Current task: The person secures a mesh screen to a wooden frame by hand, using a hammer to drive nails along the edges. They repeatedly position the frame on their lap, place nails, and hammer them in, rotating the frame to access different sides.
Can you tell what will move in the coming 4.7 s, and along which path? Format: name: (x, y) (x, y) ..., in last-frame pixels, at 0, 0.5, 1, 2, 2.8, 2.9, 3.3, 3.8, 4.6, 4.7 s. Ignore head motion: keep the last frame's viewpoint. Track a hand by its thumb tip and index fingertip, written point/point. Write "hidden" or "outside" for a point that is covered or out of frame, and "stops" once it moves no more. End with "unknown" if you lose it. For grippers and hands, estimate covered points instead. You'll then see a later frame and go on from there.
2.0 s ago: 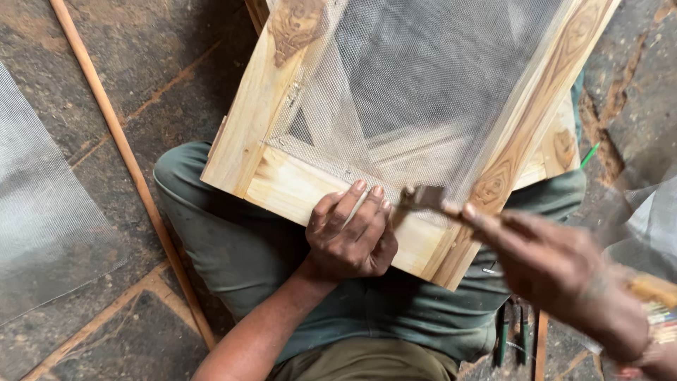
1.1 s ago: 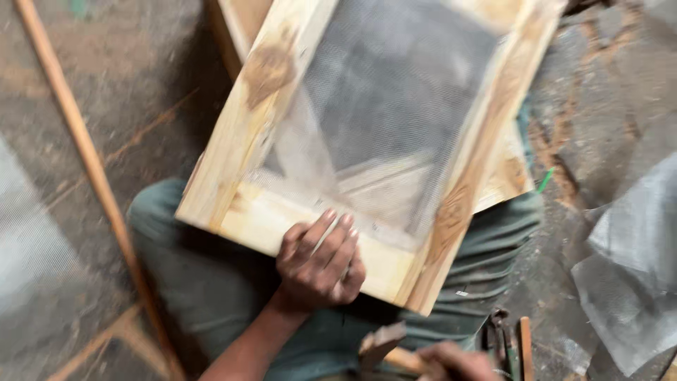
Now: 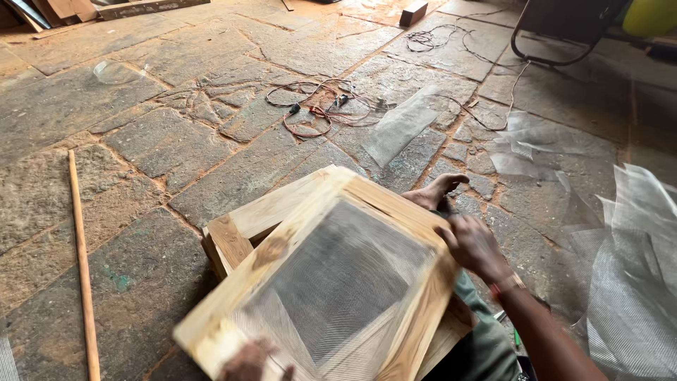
wooden frame with mesh screen: (333, 286) (329, 288) (298, 275) (298, 275) (287, 267) (286, 268) (284, 268) (284, 271) stops
small metal nail: hidden hidden outside outside (246, 352) (247, 351) (247, 352) (253, 351) hidden hidden
left hand: (287, 351)/(267, 326) (228, 333)/(191, 313) (214, 344)/(177, 332) outside (245, 352)/(243, 353) (247, 353)/(244, 353) (247, 355)/(243, 354) (250, 355)/(244, 356) (252, 362)/(239, 361) (253, 362)/(239, 361)
right hand: (437, 232)/(449, 233) (494, 332)/(502, 319) outside outside (292, 363)/(274, 355) (290, 364)/(275, 356) (289, 364)/(270, 355) outside/(278, 363) outside outside

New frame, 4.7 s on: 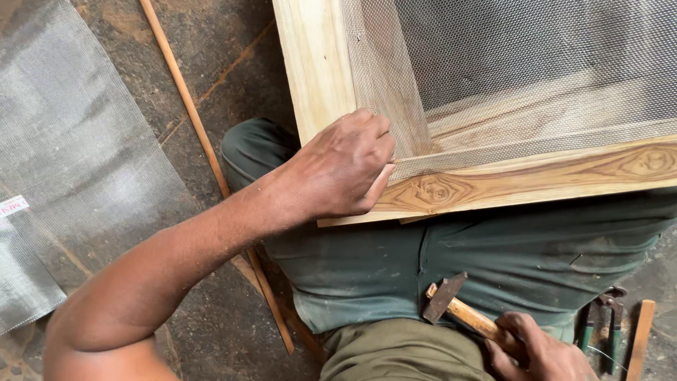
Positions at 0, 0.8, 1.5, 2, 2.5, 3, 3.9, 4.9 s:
wooden frame with mesh screen: (502, 58) (503, 58) (498, 57) (492, 60) (497, 61) (554, 8) (565, 19) (571, 19)
hammer with wooden handle: (493, 330) (483, 222) (489, 225) (488, 228) (474, 230) (518, 230) (595, 216) (554, 212)
small metal nail: hidden (396, 169) (393, 174) (392, 177) (389, 180) (410, 176) (454, 167) (454, 167)
left hand: (389, 170)/(371, 162) (389, 181)/(380, 165) (391, 183)/(386, 169) (390, 184)/(388, 170) (388, 186)/(384, 174) (434, 170)/(430, 162) (415, 151)/(428, 135) (416, 147)/(432, 135)
right hand: (493, 345)/(505, 321) (470, 231)/(488, 200) (483, 235)/(503, 210) (480, 235)/(489, 218) (476, 245)/(487, 225) (520, 258)/(550, 218) (583, 240)/(608, 207) (596, 239)/(589, 204)

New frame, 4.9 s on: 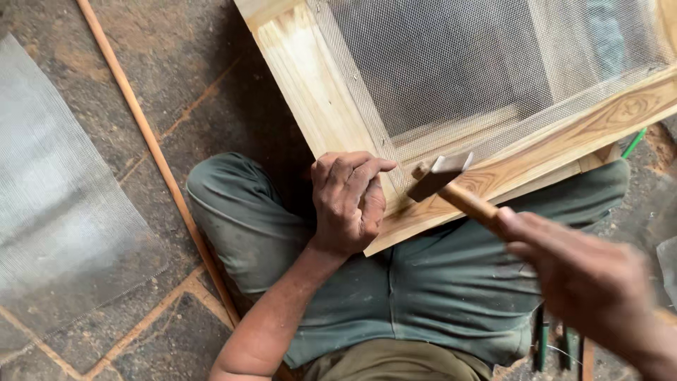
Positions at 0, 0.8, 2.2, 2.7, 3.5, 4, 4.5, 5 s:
wooden frame with mesh screen: (487, 64) (484, 66) (485, 48) (522, 32) (501, 70) (485, 82) stops
hammer with wooden handle: (497, 219) (497, 214) (441, 319) (437, 335) stops
left hand: (375, 175)/(387, 164) (370, 173)/(385, 159) (332, 187)/(303, 156) (352, 185)/(315, 149) (289, 153)/(269, 118) (280, 156)/(243, 123) (280, 142)/(242, 104) (322, 190)/(270, 147)
right hand: (535, 241)/(524, 212) (529, 232)/(517, 206) (462, 335)/(449, 309) outside outside (577, 201)/(584, 193) (606, 205)/(610, 200) (553, 277)/(547, 268)

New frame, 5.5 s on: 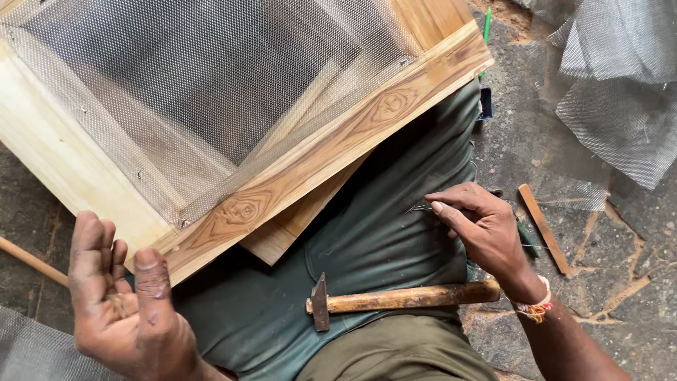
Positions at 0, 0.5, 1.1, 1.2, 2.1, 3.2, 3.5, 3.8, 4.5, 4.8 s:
wooden frame with mesh screen: (212, 74) (212, 74) (198, 64) (203, 64) (220, 58) (225, 66) (223, 64) (218, 64) stops
small metal nail: (420, 207) (357, 243) (189, 195) (197, 186) (210, 175) (218, 181) stops
left hand: (151, 242)/(91, 223) (352, 261)/(345, 239) (189, 203)/(183, 202) (195, 188)/(189, 187) (208, 179)/(208, 183) (213, 183)/(215, 189) (213, 181)/(213, 189) (209, 181)/(211, 190) (211, 184)/(208, 186) (205, 188)/(206, 187)
right hand: (439, 208)/(432, 199) (373, 249)/(369, 221) (261, 192)/(234, 166) (266, 182)/(239, 162) (295, 168)/(274, 165) (298, 153)/(250, 152) (287, 161)/(257, 172) (286, 172)/(260, 172) (281, 172)/(260, 168) (279, 173)/(255, 166)

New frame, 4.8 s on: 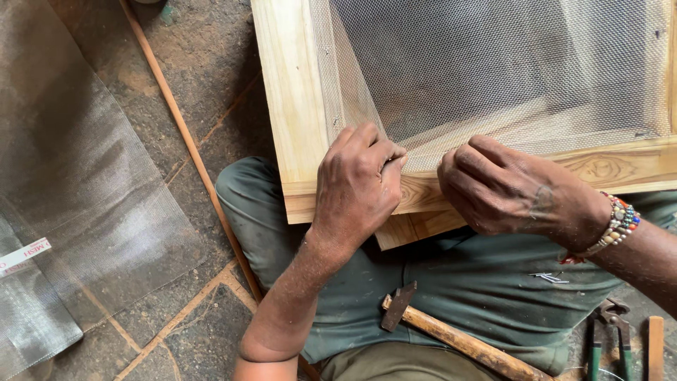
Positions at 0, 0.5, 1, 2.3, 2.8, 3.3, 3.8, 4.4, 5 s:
wooden frame with mesh screen: (489, 58) (498, 45) (496, 46) (495, 20) (489, 19) (499, 18) (489, 23) stops
hammer with wooden handle: (469, 344) hidden hidden (522, 196) (538, 187) (536, 186) (552, 181) (536, 139) (521, 190)
left hand: (396, 157)/(396, 156) (407, 153)/(404, 146) (411, 157)/(405, 150) (421, 150)/(416, 143) (423, 167)/(409, 147) (407, 193)/(410, 160) (403, 194)/(408, 162) stops
right hand: (464, 176)/(447, 160) (474, 201)/(462, 170) (506, 258)/(502, 234) (538, 198)/(521, 167) (550, 191)/(549, 166) (540, 190)/(539, 159) (547, 183)/(537, 161) (544, 157)/(526, 133) (532, 188)/(499, 169)

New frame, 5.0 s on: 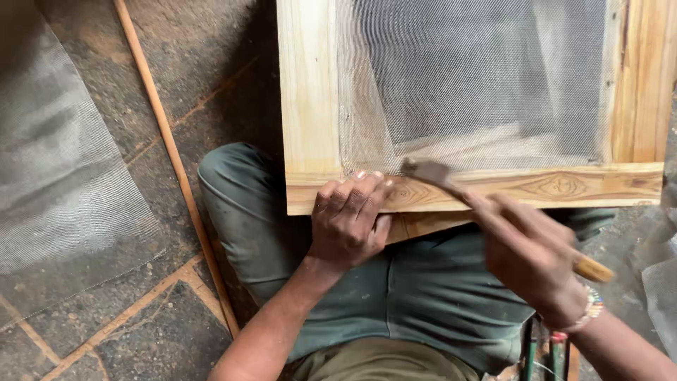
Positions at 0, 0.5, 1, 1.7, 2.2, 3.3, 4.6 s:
wooden frame with mesh screen: (474, 70) (486, 67) (491, 76) (472, 82) (470, 89) (468, 95) (468, 95)
hammer with wooden handle: (492, 214) (487, 259) (433, 334) stops
small metal nail: hidden hidden hidden hidden hidden (505, 275) (480, 256)
left hand: (382, 210)/(388, 184) (359, 207)/(352, 194) (302, 158)/(279, 138) (287, 150)/(262, 134) (271, 125)/(253, 108) (320, 160)/(298, 142) (476, 259)/(485, 246)
right hand: (495, 213)/(472, 194) (482, 272)/(483, 247) (522, 261)/(532, 249) (607, 192)/(604, 197) (572, 230)/(570, 229) (515, 290)/(519, 280) (482, 270)/(503, 261)

